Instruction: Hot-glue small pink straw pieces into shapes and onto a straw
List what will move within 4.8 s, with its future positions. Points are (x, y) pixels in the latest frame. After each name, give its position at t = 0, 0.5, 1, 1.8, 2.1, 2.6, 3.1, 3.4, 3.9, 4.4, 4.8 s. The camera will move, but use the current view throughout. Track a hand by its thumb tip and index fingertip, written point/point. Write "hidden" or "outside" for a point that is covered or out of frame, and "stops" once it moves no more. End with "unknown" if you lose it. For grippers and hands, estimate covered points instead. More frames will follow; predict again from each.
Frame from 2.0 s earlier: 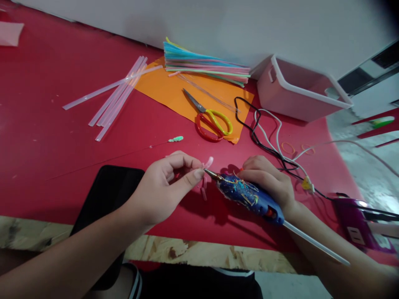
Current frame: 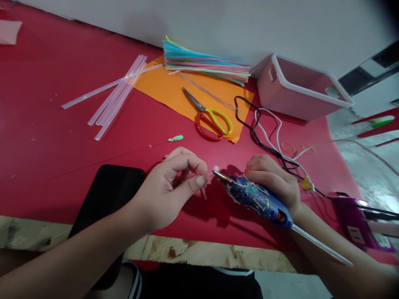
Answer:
blue hot glue gun: (256, 198) (256, 196) (257, 195) (254, 200) (256, 200) (257, 188) (272, 140) (231, 167) (229, 164) stops
small curved pink straw piece: (211, 174) (211, 176) (211, 174) (212, 175) (212, 175) (211, 173) (208, 168) (208, 167) (219, 187) (225, 200) (219, 199)
left hand: (204, 177)/(204, 181) (203, 176)/(204, 181) (203, 176)/(203, 181) (202, 177)/(202, 181) (202, 176)/(202, 180) (201, 176)/(201, 180) (201, 172)/(199, 177) (201, 170)/(197, 175) (204, 184)/(212, 190) (206, 192)/(218, 203) (212, 185)/(215, 197)
right hand: (248, 189)/(238, 183) (248, 188)/(239, 182) (248, 187)/(239, 182) (246, 189)/(239, 183) (248, 189)/(238, 184) (242, 184)/(240, 178) (247, 160)/(249, 151) (253, 175)/(238, 156) (246, 179)/(243, 174) (232, 203)/(228, 197) (238, 197)/(227, 201)

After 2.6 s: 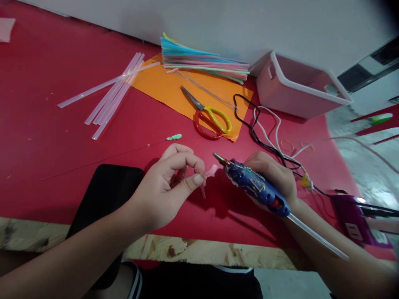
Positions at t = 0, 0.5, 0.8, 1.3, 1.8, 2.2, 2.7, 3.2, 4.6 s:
blue hot glue gun: (256, 186) (271, 138) (231, 166) (228, 162) stops
small curved pink straw piece: (210, 172) (207, 167) (207, 165) (218, 186) (224, 199) (218, 197) (219, 195) (219, 199) (222, 198)
left hand: (199, 175)/(200, 179) (199, 170)/(198, 176) (200, 168)/(196, 173) (203, 183)/(211, 189) (205, 191)/(217, 201) (211, 184)/(214, 196) (215, 200)/(212, 207) (213, 201)/(212, 207) (211, 199)/(211, 210)
right hand: (242, 182)/(239, 177) (246, 159)/(248, 149) (252, 174)/(237, 154) (245, 177)/(242, 172) (231, 201)/(227, 196) (237, 195)/(226, 200) (230, 196)/(225, 200) (231, 194)/(226, 204) (226, 197)/(227, 197)

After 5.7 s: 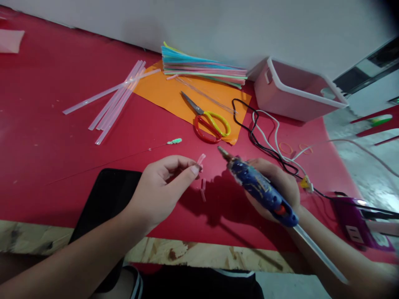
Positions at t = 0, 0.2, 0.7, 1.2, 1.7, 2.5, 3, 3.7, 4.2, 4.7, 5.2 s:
left hand: (200, 168)/(198, 173) (200, 170)/(199, 174) (201, 169)/(199, 177) (201, 170)/(199, 179) (201, 171)/(199, 180) (199, 174)/(195, 182) (199, 173)/(194, 182) (198, 172)/(195, 180) (200, 173)/(198, 179) (201, 172)/(200, 179) (199, 173)/(196, 180)

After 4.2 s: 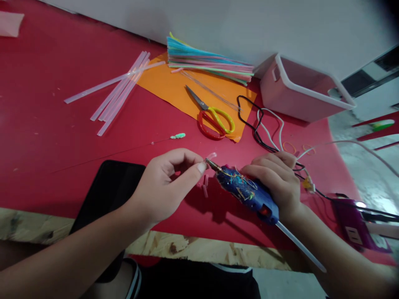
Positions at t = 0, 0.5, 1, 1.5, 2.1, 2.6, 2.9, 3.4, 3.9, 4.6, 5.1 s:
blue hot glue gun: (246, 191) (248, 190) (247, 190) (252, 191) (250, 189) (249, 189) (248, 190) (250, 190) (253, 190) (251, 180) (232, 175)
right hand: (246, 176)/(242, 175) (248, 173)/(244, 174) (248, 173)/(244, 173) (251, 175)/(245, 174) (249, 174)/(244, 174) (248, 173)/(243, 173) (246, 176)/(242, 174) (247, 176)/(242, 175) (249, 175)/(243, 175) (250, 171)/(245, 170) (250, 181)/(233, 166)

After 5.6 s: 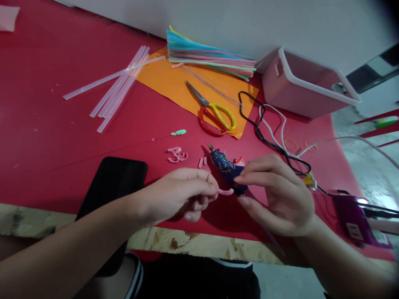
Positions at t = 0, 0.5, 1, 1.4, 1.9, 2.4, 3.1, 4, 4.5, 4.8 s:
blue hot glue gun: (227, 169) (227, 169) (227, 169) (227, 169) (227, 169) (227, 169) (227, 169) (227, 169) (229, 172) (258, 167)
small curved pink straw piece: (225, 192) (226, 202) (232, 205) (229, 206) (233, 220) (240, 232) (238, 213) (230, 196) (206, 152) (212, 158)
left hand: (217, 191)/(210, 195) (224, 201)/(217, 203) (234, 211)/(229, 214) (227, 206)/(228, 209) (228, 220)/(230, 224) (236, 239)/(234, 236) (232, 214)/(229, 214) (221, 191)/(221, 196) (207, 156)/(198, 163) (211, 162)/(203, 163)
right hand: (244, 194)/(237, 183) (231, 204)/(229, 204) (233, 207)/(239, 209) (231, 207)/(236, 208) (235, 224)/(237, 226) (243, 228)/(239, 239) (246, 206)/(242, 219) (243, 195)/(235, 196) (252, 178)/(233, 162) (254, 175)/(252, 161)

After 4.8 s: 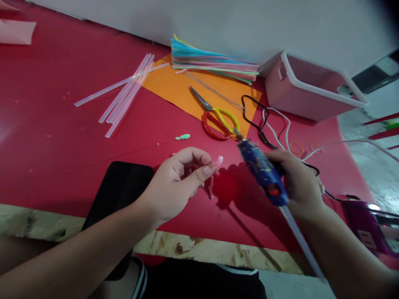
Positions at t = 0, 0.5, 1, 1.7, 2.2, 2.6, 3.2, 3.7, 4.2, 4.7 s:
blue hot glue gun: (263, 172) (273, 198) (272, 199) (277, 201) (274, 202) (273, 201) (278, 198) (274, 204) (274, 202) (274, 201)
small curved pink straw piece: (218, 163) (222, 170) (223, 171) (225, 173) stops
left hand: (216, 167)/(208, 168) (220, 174)/(214, 176) (219, 175)/(215, 176) (220, 177)/(215, 178) (221, 178)/(216, 178) stops
right hand: (260, 179)/(257, 166) (256, 188)/(256, 187) (257, 189)/(258, 187) (258, 187)/(261, 188) (256, 188)/(259, 188) (256, 190)/(259, 188) (257, 186)/(264, 187) (255, 192)/(257, 190) (256, 189)/(258, 189) (256, 185)/(259, 188)

